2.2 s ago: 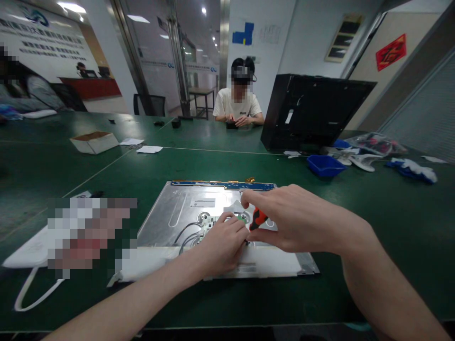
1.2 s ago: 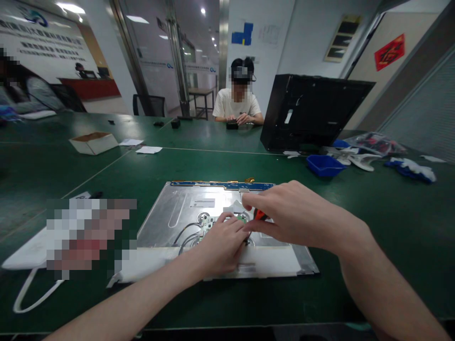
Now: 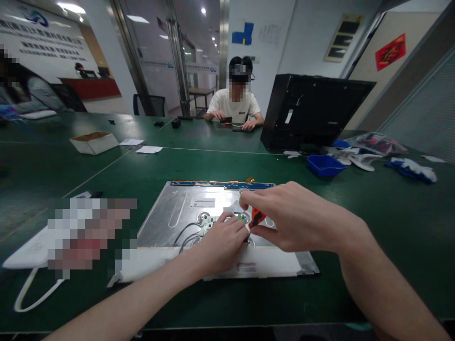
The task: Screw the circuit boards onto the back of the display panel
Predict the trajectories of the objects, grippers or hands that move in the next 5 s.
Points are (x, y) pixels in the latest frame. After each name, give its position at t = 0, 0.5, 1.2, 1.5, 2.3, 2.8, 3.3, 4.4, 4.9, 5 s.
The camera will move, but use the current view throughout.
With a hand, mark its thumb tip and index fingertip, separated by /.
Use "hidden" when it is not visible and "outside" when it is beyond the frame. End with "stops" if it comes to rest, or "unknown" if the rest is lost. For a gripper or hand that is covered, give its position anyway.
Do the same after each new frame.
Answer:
orange-handled screwdriver: (256, 218) (255, 216) (258, 217) (258, 215) (259, 214) (257, 218) (256, 218) (257, 216) (267, 208) (268, 206)
right hand: (257, 224)/(252, 215) (253, 221)/(253, 214) (259, 224)/(256, 216) (258, 215)/(255, 211) (253, 219)/(257, 214) (254, 220)/(252, 216) (255, 220)/(253, 217) (254, 217)/(253, 213) (264, 211)/(263, 204) (264, 210)/(264, 202)

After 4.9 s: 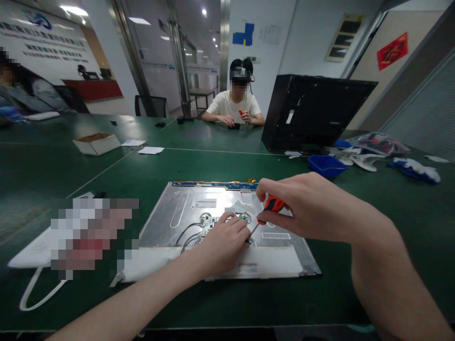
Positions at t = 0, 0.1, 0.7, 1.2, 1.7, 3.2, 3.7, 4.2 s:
orange-handled screwdriver: (269, 208) (270, 206) (223, 182) (207, 186) (208, 188) (204, 188) (204, 189) (201, 192)
left hand: (248, 243)/(248, 241) (247, 243)/(248, 239) (205, 217)/(208, 218) stops
right hand: (266, 212)/(265, 204) (266, 211)/(266, 203) (215, 184)/(224, 178) (198, 185)/(206, 180) (200, 187)/(207, 181) (202, 193)/(198, 180) (200, 194)/(199, 181) (203, 198)/(196, 190)

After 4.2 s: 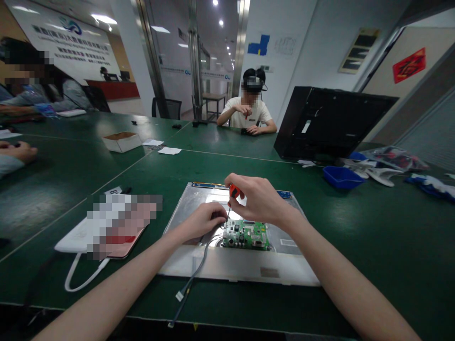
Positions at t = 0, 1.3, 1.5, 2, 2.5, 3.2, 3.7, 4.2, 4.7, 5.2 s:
orange-handled screwdriver: (233, 194) (232, 195) (233, 195) (233, 194) (233, 195) (249, 183) (344, 194) (291, 242) (308, 235) (334, 227)
silver display panel: (240, 234) (240, 234) (240, 234) (240, 234) (240, 234) (240, 234) (240, 234) (239, 234) (263, 231) (303, 230)
left hand: (225, 219)/(227, 220) (225, 219)/(227, 219) (225, 219)/(227, 220) (222, 218)/(226, 221) (222, 218)/(226, 221) (223, 218)/(227, 220) (197, 228)/(207, 224) (186, 259)/(199, 233) (212, 251)/(226, 229) (256, 267)/(272, 235)
right hand: (235, 200)/(229, 192) (231, 197)/(228, 188) (229, 199)/(228, 187) (229, 198)/(229, 189) (229, 198)/(230, 188) (239, 187)/(244, 175) (322, 186)/(323, 190) (287, 236)/(279, 232) (299, 227)/(298, 230) (319, 219)/(322, 220)

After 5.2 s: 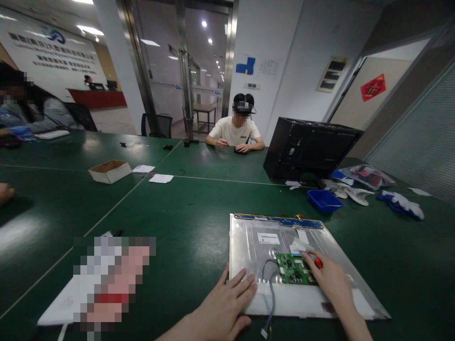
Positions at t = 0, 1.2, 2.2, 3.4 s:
orange-handled screwdriver: (318, 263) (365, 272) (370, 261) (371, 268)
silver display panel: (291, 264) (324, 257) (334, 257) (353, 250)
left hand: (247, 327)/(262, 287) (297, 313)/(300, 285) (307, 310)/(309, 285) (333, 295)/(313, 257)
right hand: (305, 256)/(308, 254) (354, 265)/(356, 266) (358, 255)/(358, 253) (358, 264)/(357, 264)

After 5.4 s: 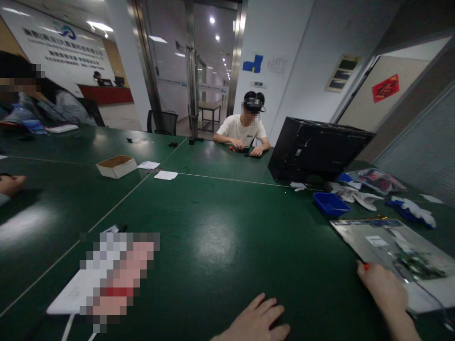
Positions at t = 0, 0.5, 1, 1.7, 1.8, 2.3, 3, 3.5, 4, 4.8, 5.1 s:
orange-handled screwdriver: hidden (261, 291) (283, 296) (318, 304) (318, 307) (310, 317) (298, 283) (289, 278) (288, 278) (266, 264) (258, 258)
silver display panel: hidden (322, 272) (272, 277) (248, 278) (249, 280) (243, 281) stops
left hand: outside/(292, 333) (256, 287)/(256, 267) (237, 257)/(231, 238) unknown

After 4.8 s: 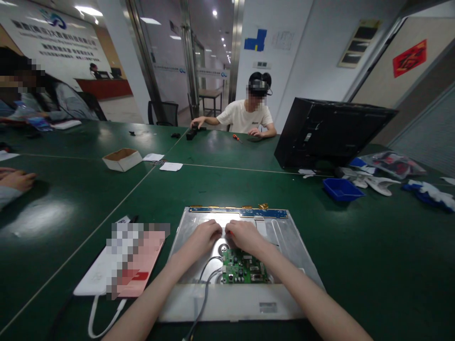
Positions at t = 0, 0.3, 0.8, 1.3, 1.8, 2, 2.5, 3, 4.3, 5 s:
orange-handled screwdriver: (260, 246) (252, 242) (260, 245) (269, 250) (270, 271) (271, 280) (287, 284) (283, 279) stops
green circuit board with cable: (244, 266) (244, 266) (242, 266) (241, 250) (241, 266) (243, 267) (246, 261) stops
left hand: (218, 233)/(222, 237) (216, 253)/(221, 248) (219, 283)/(225, 254) (223, 251)/(224, 254) (222, 261)/(225, 257) (222, 275)/(224, 252) (226, 279)/(226, 246) (227, 273)/(228, 241) (225, 267)/(230, 240) (224, 261)/(227, 240)
right hand: (231, 234)/(227, 235) (244, 240)/(239, 236) (255, 283)/(250, 251) (254, 247)/(263, 263) (254, 282)/(250, 257) (256, 284)/(253, 256) (272, 281)/(268, 258) (269, 275)/(267, 256) (271, 271)/(268, 252) (267, 270)/(267, 253)

